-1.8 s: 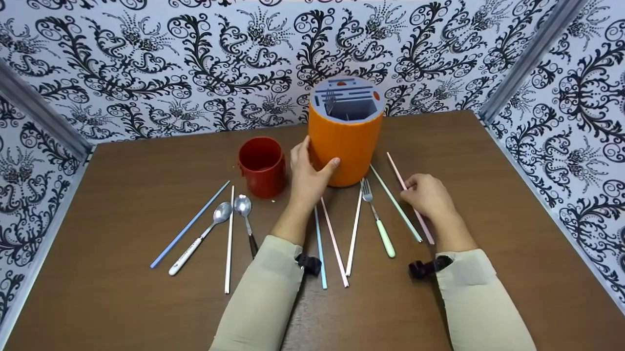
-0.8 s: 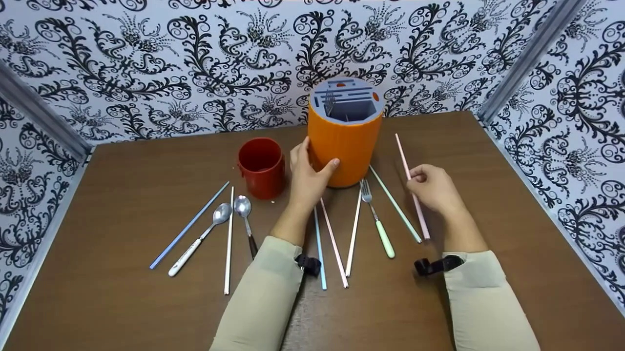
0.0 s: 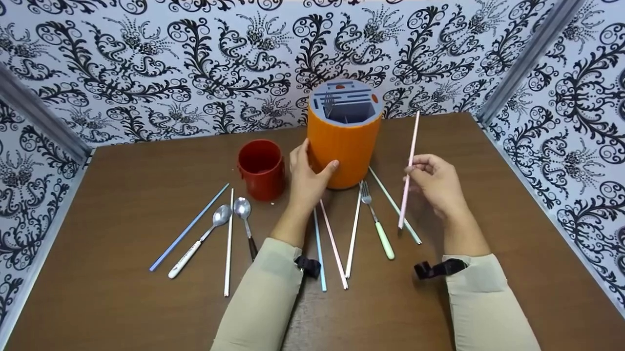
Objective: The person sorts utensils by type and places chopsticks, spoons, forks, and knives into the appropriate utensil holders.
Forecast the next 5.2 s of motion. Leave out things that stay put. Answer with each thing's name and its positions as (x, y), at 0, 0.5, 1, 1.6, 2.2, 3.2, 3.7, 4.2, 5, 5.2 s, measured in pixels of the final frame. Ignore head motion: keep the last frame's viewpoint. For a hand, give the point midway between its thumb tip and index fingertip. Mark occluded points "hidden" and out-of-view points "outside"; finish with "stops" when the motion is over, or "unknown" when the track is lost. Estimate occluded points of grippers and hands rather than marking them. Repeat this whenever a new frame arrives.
pink chopstick: (409, 169) (417, 149) (432, 116) (443, 82) (440, 70) (407, 82) (394, 87) (373, 100) stops
right hand: (409, 169) (417, 148) (429, 118) (437, 86) (430, 75) (394, 95) (387, 96) (384, 99) (391, 117) (393, 125)

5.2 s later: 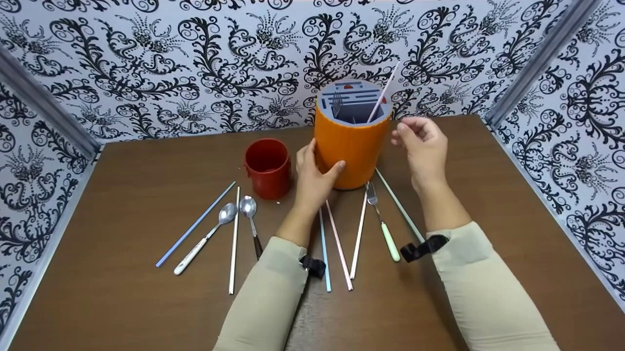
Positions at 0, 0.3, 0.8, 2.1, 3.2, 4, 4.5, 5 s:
right hand: (401, 126) (406, 144) (409, 159) (392, 186) (397, 202) (397, 201) (398, 199) (400, 197)

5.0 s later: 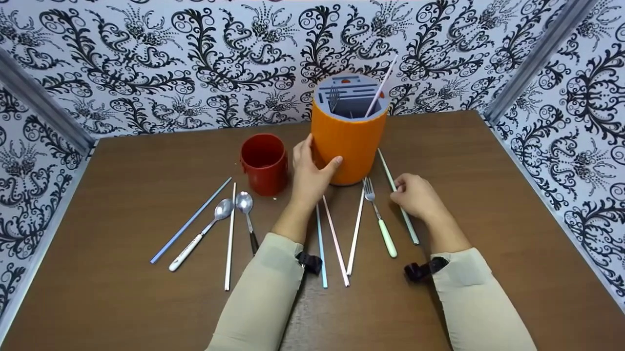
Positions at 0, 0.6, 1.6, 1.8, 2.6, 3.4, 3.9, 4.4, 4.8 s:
pale green chopstick: (396, 195) (399, 189) (400, 177) (401, 173) (414, 156) (432, 113) (451, 78) (445, 67) (417, 74)
right hand: (398, 193) (401, 187) (402, 176) (402, 173) (416, 156) (435, 113) (450, 80) (437, 75) (414, 82)

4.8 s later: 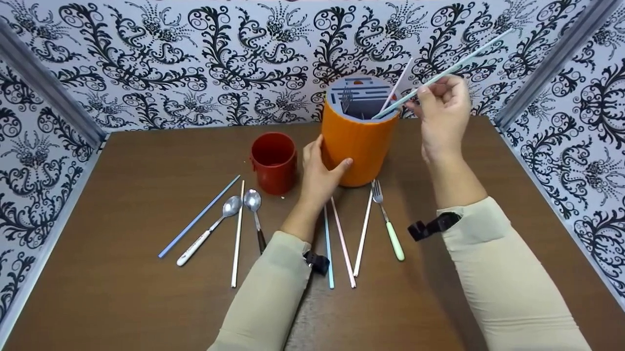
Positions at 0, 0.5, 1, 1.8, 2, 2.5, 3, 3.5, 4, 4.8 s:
pale green chopstick: (438, 77) (421, 83) (372, 99) stops
right hand: (428, 85) (411, 94) (405, 97) (409, 111) (407, 116) (405, 142) (400, 161) (398, 168) (389, 178) (382, 200)

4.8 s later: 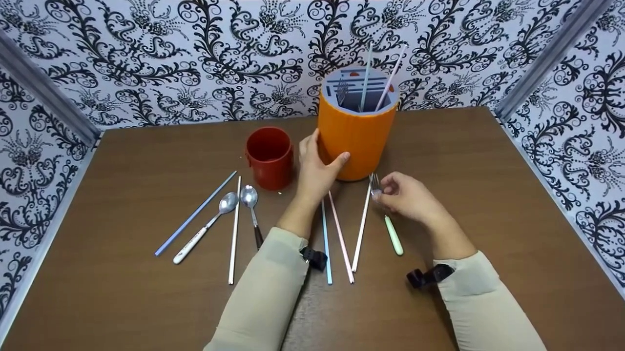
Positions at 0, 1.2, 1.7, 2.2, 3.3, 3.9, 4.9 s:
green-handled fork: (386, 214) (386, 213) (386, 213) (389, 213) (391, 209) (390, 201) (403, 148)
right hand: (380, 194) (385, 215) (387, 214) (389, 212) (390, 206) (390, 197) (405, 147)

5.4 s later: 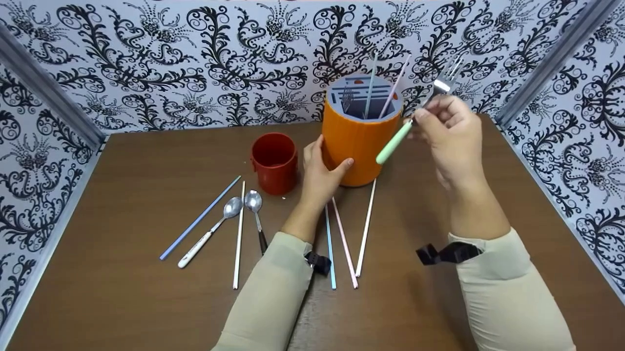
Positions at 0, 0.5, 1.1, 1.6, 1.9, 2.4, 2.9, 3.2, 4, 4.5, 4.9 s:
green-handled fork: (418, 114) (416, 87) (399, 81) (383, 87) (372, 91) (365, 97) (357, 99) stops
right hand: (421, 113) (423, 85) (401, 82) (380, 91) (372, 96) (366, 100) (361, 108) (356, 110) (363, 115) (381, 124) (384, 147)

